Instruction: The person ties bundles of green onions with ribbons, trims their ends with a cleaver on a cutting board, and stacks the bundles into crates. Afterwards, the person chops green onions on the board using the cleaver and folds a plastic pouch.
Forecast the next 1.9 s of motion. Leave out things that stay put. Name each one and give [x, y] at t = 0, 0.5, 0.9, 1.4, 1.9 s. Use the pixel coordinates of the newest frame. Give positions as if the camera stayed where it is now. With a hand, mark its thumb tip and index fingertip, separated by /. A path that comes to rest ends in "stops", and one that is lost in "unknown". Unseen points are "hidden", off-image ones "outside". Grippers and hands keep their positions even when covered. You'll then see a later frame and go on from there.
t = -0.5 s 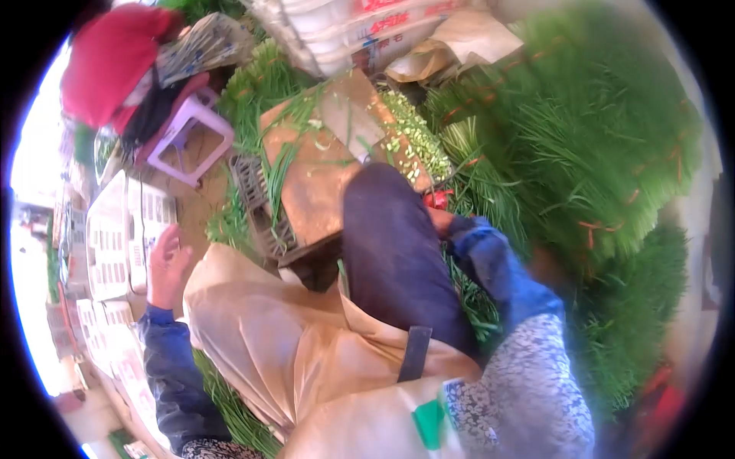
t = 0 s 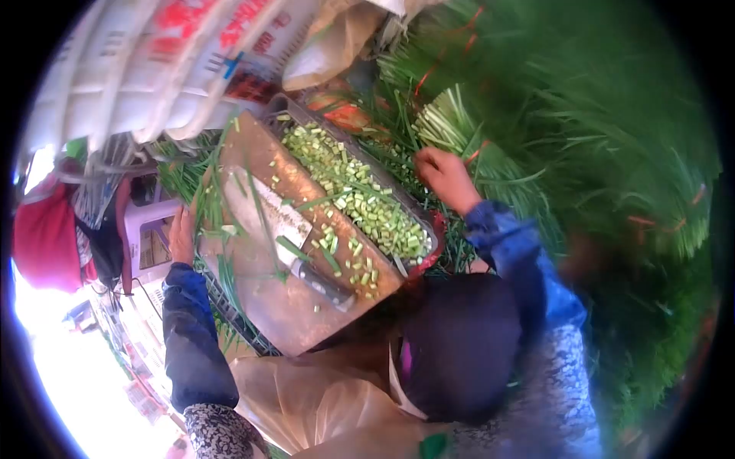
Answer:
orange plastic pouch: [342, 111] [331, 104] [384, 82] [168, 451] [218, 423]
left hand: [185, 215]/[180, 206] [189, 222]/[192, 217] [195, 213]/[191, 207] [243, 420]/[172, 339] [223, 352]/[216, 341]
right hand: [419, 164]/[417, 164] [356, 123]/[355, 117] [421, 55]/[413, 54] [179, 371]/[171, 355] [195, 377]/[197, 364]

